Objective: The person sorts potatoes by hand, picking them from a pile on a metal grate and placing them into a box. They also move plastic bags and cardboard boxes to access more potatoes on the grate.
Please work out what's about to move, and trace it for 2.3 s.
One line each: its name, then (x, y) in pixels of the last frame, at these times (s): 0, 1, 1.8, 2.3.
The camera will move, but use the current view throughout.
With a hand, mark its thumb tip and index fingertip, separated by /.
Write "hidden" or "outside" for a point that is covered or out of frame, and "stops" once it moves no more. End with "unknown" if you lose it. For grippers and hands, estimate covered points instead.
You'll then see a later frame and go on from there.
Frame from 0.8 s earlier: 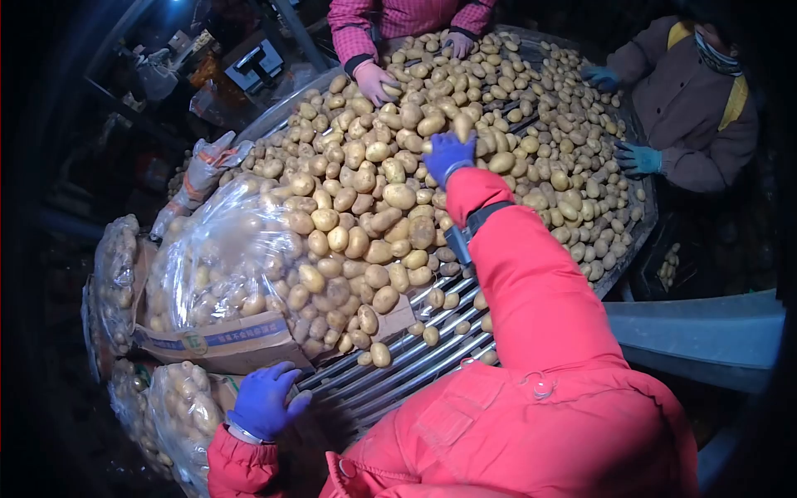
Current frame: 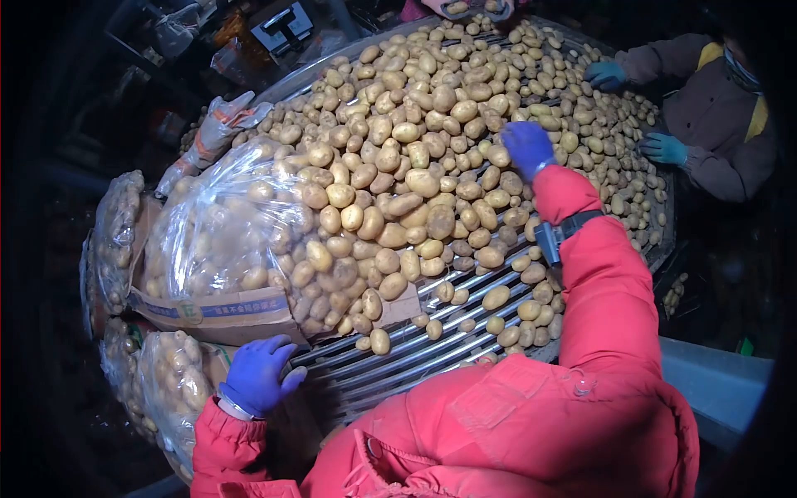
small yellow potato: hidden (500, 170) (523, 120) (539, 129)
right hand: (510, 139)/(510, 133) (487, 203)/(489, 193) (527, 134)/(527, 116) (525, 170)/(519, 159)

